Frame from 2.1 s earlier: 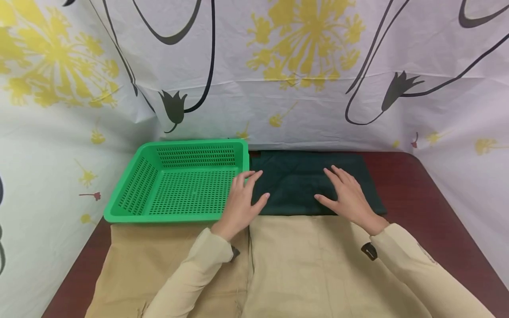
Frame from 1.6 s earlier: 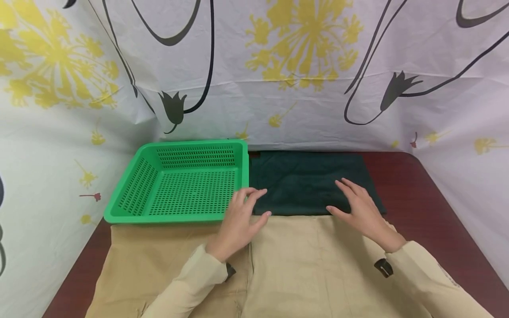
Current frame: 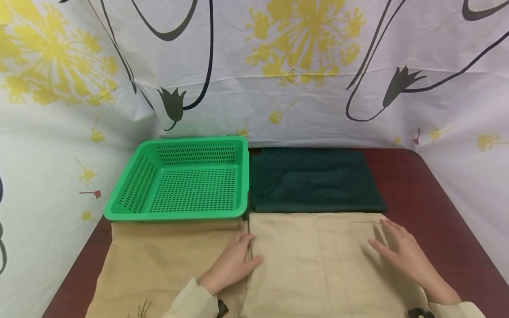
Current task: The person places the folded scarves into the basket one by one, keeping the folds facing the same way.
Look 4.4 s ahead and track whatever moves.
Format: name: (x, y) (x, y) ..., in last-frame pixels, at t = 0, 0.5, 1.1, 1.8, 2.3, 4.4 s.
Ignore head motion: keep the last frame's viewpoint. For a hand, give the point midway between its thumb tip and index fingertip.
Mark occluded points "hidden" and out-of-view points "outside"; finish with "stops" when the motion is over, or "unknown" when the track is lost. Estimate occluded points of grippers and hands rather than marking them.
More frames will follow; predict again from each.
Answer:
left hand: (263, 244) (261, 248) (262, 250) (269, 254) (270, 255) (268, 248)
right hand: (380, 229) (387, 241) (396, 245) (399, 250) unknown

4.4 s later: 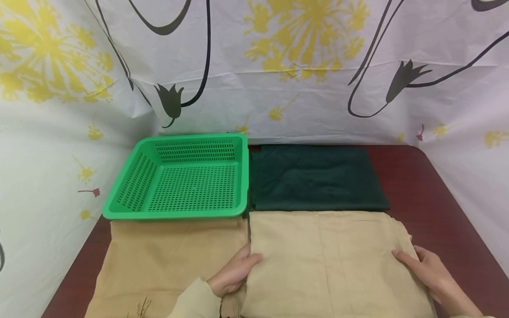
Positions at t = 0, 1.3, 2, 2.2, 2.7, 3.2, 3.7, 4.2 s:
folded beige fringed scarf: (330, 266) (331, 267) (330, 264) (328, 262) (318, 254) (299, 247) (280, 240) (261, 231)
left hand: (268, 247) (266, 246) (258, 244) (254, 242) (238, 236) (219, 232) (199, 227) (181, 219)

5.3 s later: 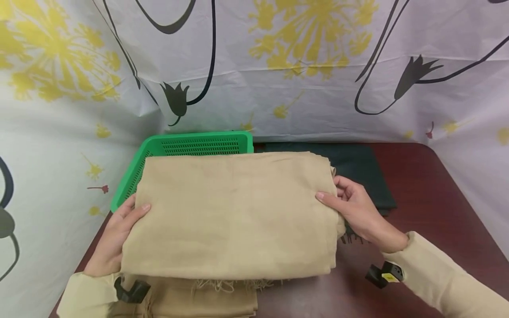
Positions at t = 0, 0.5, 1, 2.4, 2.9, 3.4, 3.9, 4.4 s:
folded beige fringed scarf: (234, 215) (225, 204) (217, 192) (189, 167) (187, 161) (188, 161) (188, 163) (190, 166)
left hand: (153, 197) (149, 188) (140, 177) unknown
right hand: (324, 193) (315, 185) (303, 171) (266, 141) (262, 135) (255, 134) (253, 136) (251, 139)

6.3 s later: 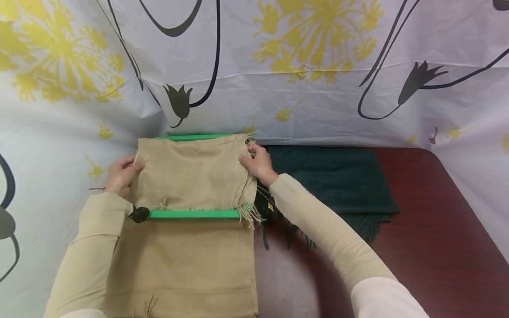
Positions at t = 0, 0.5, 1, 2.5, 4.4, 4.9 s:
left hand: (145, 160) (146, 162) (146, 162) (150, 165) (161, 169) (162, 169)
right hand: (247, 153) (246, 153) (246, 153) (244, 156) (242, 164) (240, 165)

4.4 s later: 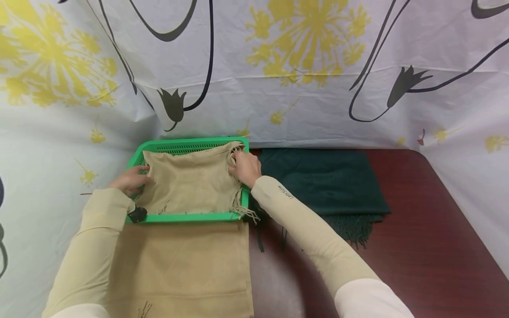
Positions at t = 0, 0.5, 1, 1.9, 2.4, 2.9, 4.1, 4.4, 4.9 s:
right hand: (237, 166) (234, 167) (234, 167) (236, 171) (236, 172) (232, 171) (233, 168) (233, 171) (234, 178)

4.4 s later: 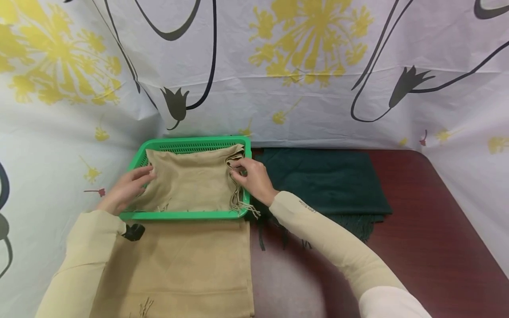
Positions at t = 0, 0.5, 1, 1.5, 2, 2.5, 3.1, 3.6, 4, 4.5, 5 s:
left hand: (157, 170) (148, 176) (145, 181) (143, 189) (134, 195) (126, 201) (112, 215) (113, 226) (112, 231) (117, 237) (119, 243)
right hand: (235, 170) (236, 177) (235, 183) (237, 192) (240, 200) (245, 204) (251, 209) (255, 209) (256, 218) (254, 231) (254, 240)

